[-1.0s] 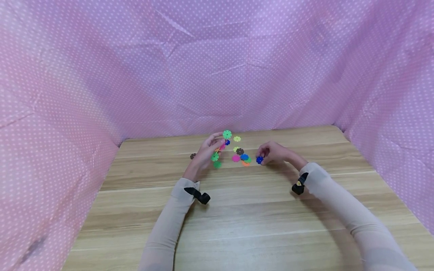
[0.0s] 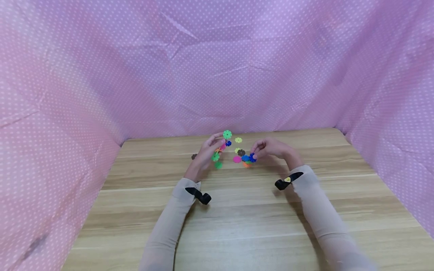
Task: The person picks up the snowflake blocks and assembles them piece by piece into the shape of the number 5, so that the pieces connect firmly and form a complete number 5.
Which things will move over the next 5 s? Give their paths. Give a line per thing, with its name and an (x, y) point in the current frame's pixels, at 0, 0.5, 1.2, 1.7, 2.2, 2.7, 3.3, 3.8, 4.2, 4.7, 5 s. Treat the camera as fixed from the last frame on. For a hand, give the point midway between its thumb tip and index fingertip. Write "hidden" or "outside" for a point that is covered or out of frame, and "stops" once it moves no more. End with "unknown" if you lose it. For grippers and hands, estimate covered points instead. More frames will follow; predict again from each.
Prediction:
dark blue snowflake block: (252, 158) (235, 153) (224, 154) (221, 155) stops
left hand: (223, 138) (219, 135) (215, 134) (214, 134) (214, 133) (213, 133) (215, 132) stops
right hand: (252, 157) (236, 153) (224, 153) (222, 155) stops

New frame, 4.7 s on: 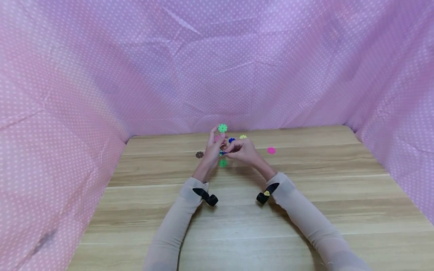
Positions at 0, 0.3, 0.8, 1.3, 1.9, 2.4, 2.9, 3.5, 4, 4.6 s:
right hand: (223, 155) (225, 153) (229, 154) (254, 149) (270, 150) (270, 151) (270, 151) stops

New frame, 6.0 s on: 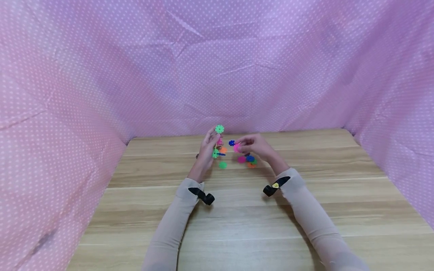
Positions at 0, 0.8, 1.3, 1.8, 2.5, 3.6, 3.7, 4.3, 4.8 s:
multicolored snowflake block assembly: (216, 151) (216, 150) (216, 150) (218, 149) (218, 148) (219, 142) stops
pink snowflake block: (237, 148) (229, 153) (228, 154) (228, 152) (228, 151) (231, 146) stops
right hand: (235, 147) (229, 153) (227, 154) (226, 152) (227, 150) (231, 146) stops

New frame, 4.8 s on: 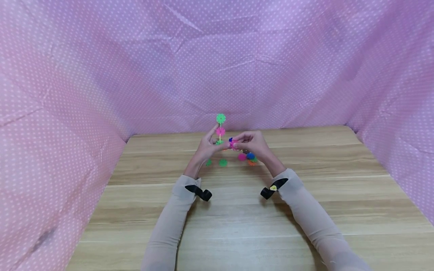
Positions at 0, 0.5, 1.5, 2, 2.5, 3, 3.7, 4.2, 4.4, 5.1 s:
light blue snowflake block: (250, 156) (250, 156) (250, 156) (250, 156) (250, 156) (249, 155) (249, 155) (252, 153) (249, 150) (238, 138)
right hand: (232, 143) (233, 143) (232, 140) (234, 139) (245, 148) (250, 154) (249, 156) (251, 153) (248, 148) (238, 136)

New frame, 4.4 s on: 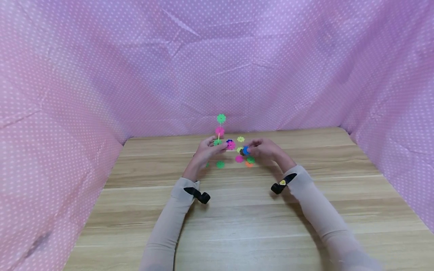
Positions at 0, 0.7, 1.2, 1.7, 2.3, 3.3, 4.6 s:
multicolored snowflake block assembly: (218, 140) (214, 138) (213, 137) (211, 140) stops
light blue snowflake block: (246, 151) (236, 140) (233, 139) (232, 140) (229, 142) (229, 146) (230, 146)
right hand: (246, 150) (236, 138) (234, 139) (233, 140) (229, 143) (230, 146) (239, 149)

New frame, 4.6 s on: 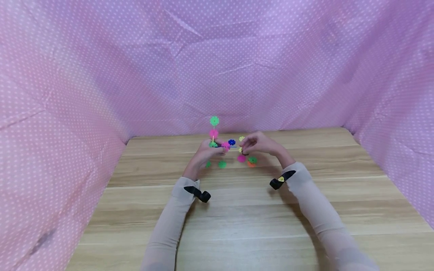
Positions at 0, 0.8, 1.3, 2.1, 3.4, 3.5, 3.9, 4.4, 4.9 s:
green snowflake block: (252, 160) (252, 160) (252, 159) (254, 160) (240, 144) (239, 144) (237, 145) stops
right hand: (242, 150) (251, 159) (250, 161) (253, 160) (241, 143) (240, 143) (238, 144) stops

